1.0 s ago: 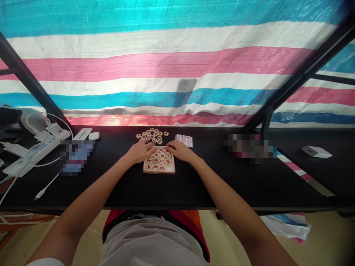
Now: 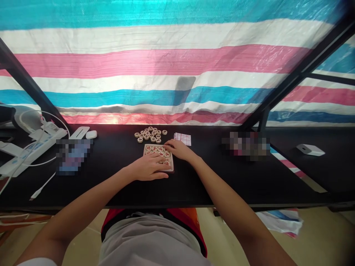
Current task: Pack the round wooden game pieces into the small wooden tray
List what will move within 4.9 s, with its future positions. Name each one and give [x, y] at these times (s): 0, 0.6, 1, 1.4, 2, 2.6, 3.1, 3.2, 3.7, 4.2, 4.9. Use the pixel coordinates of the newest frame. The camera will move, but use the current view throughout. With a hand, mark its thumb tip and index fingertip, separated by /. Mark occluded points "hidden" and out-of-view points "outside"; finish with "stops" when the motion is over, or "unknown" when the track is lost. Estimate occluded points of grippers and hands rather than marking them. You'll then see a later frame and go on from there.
round wooden piece, black character: [140, 140] [140, 140] [140, 140] [140, 140] [140, 140] [140, 140] [140, 139] [140, 139] [147, 146] stops
left hand: [167, 176]/[171, 169] [167, 175]/[170, 169] [166, 172]/[169, 168] [166, 174]/[166, 173] [165, 173]/[169, 171] [165, 173]/[167, 169] [141, 143]/[143, 138] [140, 143]/[141, 139] [150, 148]/[150, 146] [149, 149]/[151, 147] [139, 141]/[141, 135]

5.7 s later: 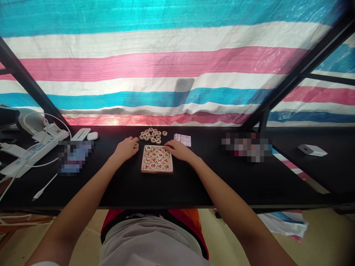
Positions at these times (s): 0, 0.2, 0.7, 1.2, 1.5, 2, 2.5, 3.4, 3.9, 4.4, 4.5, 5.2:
round wooden piece, black character: [136, 145] [140, 146] [145, 152] stops
round wooden piece, black character: [141, 137] [141, 137] [141, 137] [141, 137] [141, 137] [141, 138] [139, 141] [146, 159] stops
left hand: [137, 146]/[139, 142] [142, 147]/[144, 140] [151, 156]/[150, 154] [153, 157]/[153, 148] [144, 143]/[147, 138] [140, 144]/[142, 141] [140, 144]/[142, 140] [153, 167]/[151, 164] [151, 154]/[149, 154] [151, 165]/[155, 155] [152, 163]/[153, 154] [151, 162]/[153, 154]

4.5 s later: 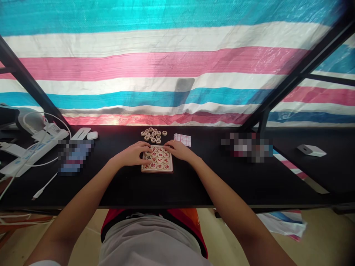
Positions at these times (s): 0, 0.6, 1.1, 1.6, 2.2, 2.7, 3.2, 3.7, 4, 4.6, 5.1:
round wooden piece, black character: [146, 137] [146, 137] [146, 137] [146, 137] [147, 138] [138, 145] [146, 163] stops
left hand: [151, 162]/[153, 154] [151, 162]/[153, 153] [149, 166]/[154, 151] [150, 163]/[153, 149] [140, 144]/[146, 137] [140, 146]/[139, 146] [150, 171]/[152, 169] [151, 165]/[149, 167] [152, 161]/[140, 164] [141, 143]/[143, 134] [141, 138]/[143, 133]

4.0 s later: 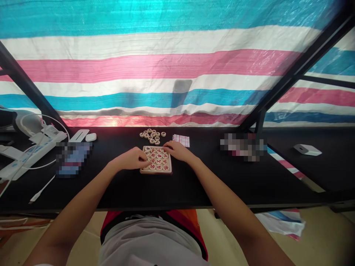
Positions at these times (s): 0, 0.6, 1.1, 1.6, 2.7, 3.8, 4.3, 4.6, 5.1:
round wooden piece, black character: [141, 134] [141, 134] [141, 134] [136, 142] [148, 149] hidden hidden hidden hidden
round wooden piece, black character: [157, 142] [157, 142] [157, 142] [157, 142] [157, 142] [158, 142] [167, 143] [168, 141] [158, 151]
left hand: [151, 162]/[139, 166] [140, 145]/[142, 135] [140, 140]/[142, 134] [137, 144]/[138, 142] [153, 152]/[153, 151] [153, 150]/[157, 150] [152, 145]/[156, 143] [154, 153]/[156, 145] [152, 154]/[156, 145]
right hand: [164, 148]/[162, 149] [163, 148]/[162, 149] [163, 148]/[162, 149] [163, 147]/[162, 148] [164, 147]/[162, 148] [160, 146]/[155, 144] [169, 146]/[164, 143] [168, 143]/[165, 138] [160, 157]/[159, 155]

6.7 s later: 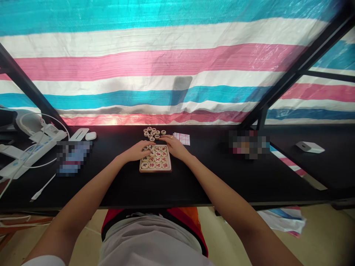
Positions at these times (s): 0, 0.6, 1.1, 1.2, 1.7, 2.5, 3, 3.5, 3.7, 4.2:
round wooden piece, black character: [157, 137] [157, 136] [167, 140] [166, 140] [155, 158] [150, 161] stops
left hand: [151, 152]/[156, 145] [149, 149]/[154, 146] [146, 145]/[149, 148] [146, 145]/[149, 148] [148, 146]/[149, 147] [148, 145]/[150, 146] [151, 151]/[151, 150] [144, 138]/[147, 142] [142, 137]/[146, 137] [139, 136]/[148, 133]
right hand: [166, 143]/[157, 139] [161, 147]/[155, 139] [166, 142]/[165, 141] [165, 143]/[164, 141] [155, 164]/[157, 160] [151, 163]/[150, 161] [153, 159]/[148, 158] [161, 147]/[157, 144] [162, 146]/[157, 144] [164, 144]/[160, 143]

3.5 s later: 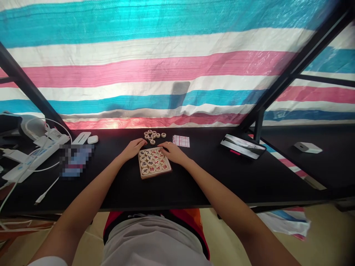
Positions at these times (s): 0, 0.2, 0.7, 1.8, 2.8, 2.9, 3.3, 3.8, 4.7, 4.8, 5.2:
round wooden piece, black character: [146, 137] [146, 137] [146, 136] [140, 142] [152, 159] [153, 159] [154, 161] stops
left hand: [145, 141]/[147, 145] [143, 140]/[147, 139] [140, 139]/[149, 136] [142, 145]/[142, 144] [158, 161]/[158, 163] [159, 161]/[161, 158] [159, 164]/[160, 160] [158, 162]/[158, 163] [146, 141]/[149, 144] [142, 142]/[147, 143] [142, 146]/[152, 141]

